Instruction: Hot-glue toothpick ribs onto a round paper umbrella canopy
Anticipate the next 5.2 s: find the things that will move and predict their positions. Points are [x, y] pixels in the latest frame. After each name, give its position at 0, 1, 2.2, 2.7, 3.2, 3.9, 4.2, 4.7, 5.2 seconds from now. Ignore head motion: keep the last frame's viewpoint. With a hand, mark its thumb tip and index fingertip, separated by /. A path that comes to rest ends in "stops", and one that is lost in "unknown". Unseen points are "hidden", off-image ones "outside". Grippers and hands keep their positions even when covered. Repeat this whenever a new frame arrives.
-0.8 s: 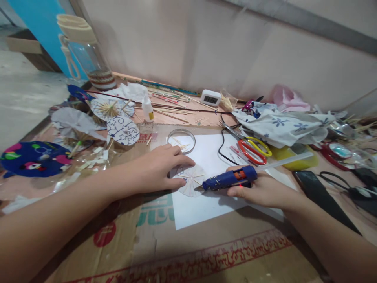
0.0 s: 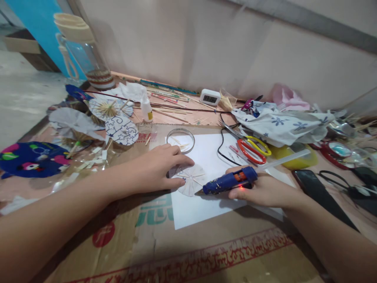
blue hot glue gun: [231, 181] [250, 171] [221, 135] [228, 134] stops
right hand: [223, 194]/[221, 191] [245, 177]/[247, 175] [217, 129]/[219, 125] [184, 137]/[182, 138] [167, 140]/[168, 133] [202, 179]/[201, 179] [199, 181]/[196, 182] [199, 181]/[198, 190] [198, 182]/[197, 192]

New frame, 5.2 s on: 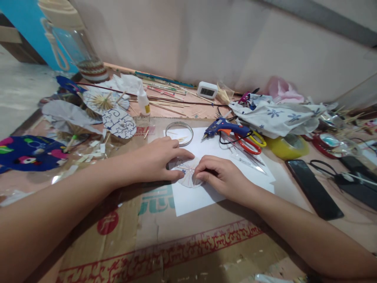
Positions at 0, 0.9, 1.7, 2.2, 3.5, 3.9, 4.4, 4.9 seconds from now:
left hand: [182, 174]/[192, 159] [182, 174]/[192, 159] [182, 174]/[192, 159] [182, 174]/[192, 159] [181, 174]/[191, 160] [181, 174]/[192, 159] [181, 175]/[191, 159] [182, 178]/[167, 168]
right hand: [196, 172]/[196, 181] [193, 173]/[186, 176] [199, 173]/[196, 182] [197, 176]/[191, 183] [196, 176]/[195, 185] [201, 171]/[196, 182] [214, 157]/[209, 159] [201, 198]/[196, 201]

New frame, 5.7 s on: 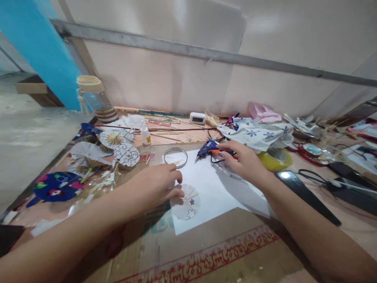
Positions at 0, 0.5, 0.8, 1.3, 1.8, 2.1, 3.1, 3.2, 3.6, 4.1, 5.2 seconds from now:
blue hot glue gun: [212, 147] [210, 147] [215, 141] [225, 162] [223, 165] [212, 179] [209, 179] [209, 180] [219, 162] [222, 161] [218, 187]
round white paper umbrella canopy: [186, 201] [189, 196] [188, 193] [188, 192] stops
left hand: [182, 195]/[177, 187] [180, 198]/[189, 184] [181, 200]/[186, 178] [182, 198]/[188, 183] [186, 191]/[184, 187] [182, 181]/[185, 183] [173, 167]/[172, 171] [173, 165]/[171, 171] [173, 171]/[170, 174] [174, 162]/[166, 174] [181, 188]/[181, 186]
right hand: [222, 152]/[215, 148] [218, 152]/[211, 146] [223, 148]/[218, 139] [220, 174]/[224, 169] [221, 179]/[216, 183] [218, 196]/[218, 195] [217, 195]/[220, 196] [217, 194]/[220, 197] [222, 177]/[214, 179] [227, 172]/[222, 176] [226, 202]/[204, 196]

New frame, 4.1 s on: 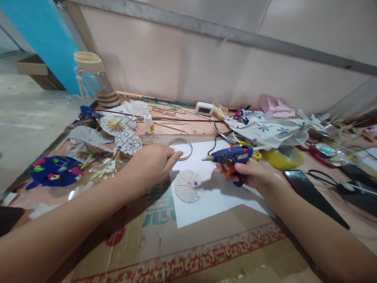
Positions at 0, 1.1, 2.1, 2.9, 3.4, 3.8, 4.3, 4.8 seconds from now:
blue hot glue gun: [232, 156] [225, 183] [219, 185] [220, 178] [222, 175] stops
left hand: [178, 153]/[169, 165] [184, 181]/[184, 179] [186, 181]/[185, 182] [181, 182]/[181, 179] [183, 180]/[182, 177] [184, 193]/[186, 174] [185, 193]/[190, 181] [184, 192]/[190, 182]
right hand: [237, 167]/[229, 171] [234, 199]/[208, 191] [229, 202]/[200, 184] [229, 193]/[209, 190] [218, 188]/[215, 186] [216, 188]/[216, 186] [217, 187]/[215, 184] [215, 187]/[213, 184]

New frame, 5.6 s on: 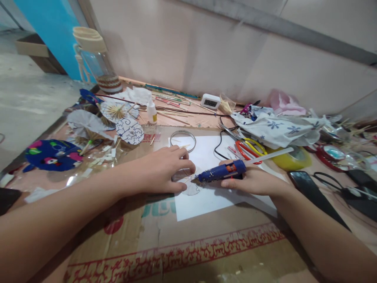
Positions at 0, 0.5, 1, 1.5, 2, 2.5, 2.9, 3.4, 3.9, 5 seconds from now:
blue hot glue gun: [221, 171] [222, 172] [222, 174] [222, 172] [222, 172] [222, 174] [223, 174] [223, 174] [224, 176] [228, 188]
right hand: [218, 184]/[214, 178] [219, 185]/[215, 180] [220, 186]/[217, 183] [219, 185]/[214, 180] [219, 184]/[214, 180] [221, 188]/[219, 184] [221, 189]/[220, 186] [222, 188]/[218, 185] [222, 191]/[224, 189] [224, 199]/[232, 198]

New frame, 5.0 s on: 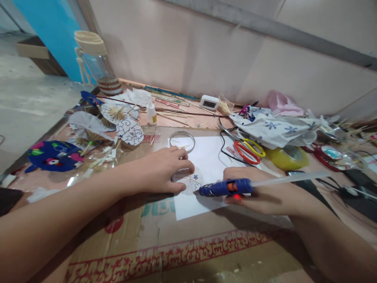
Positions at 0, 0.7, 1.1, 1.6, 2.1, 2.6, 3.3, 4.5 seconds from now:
blue hot glue gun: [226, 188] [237, 139] [229, 138] [236, 137] stops
wooden toothpick: hidden hidden hidden hidden hidden [199, 157] [193, 184] [193, 187]
right hand: [223, 199]/[231, 197] [234, 129]/[239, 145] [228, 130]/[231, 125] [189, 139]/[185, 140] [181, 144]/[178, 145] [198, 158]/[192, 152] [194, 176]/[194, 183] [192, 179]/[189, 185]

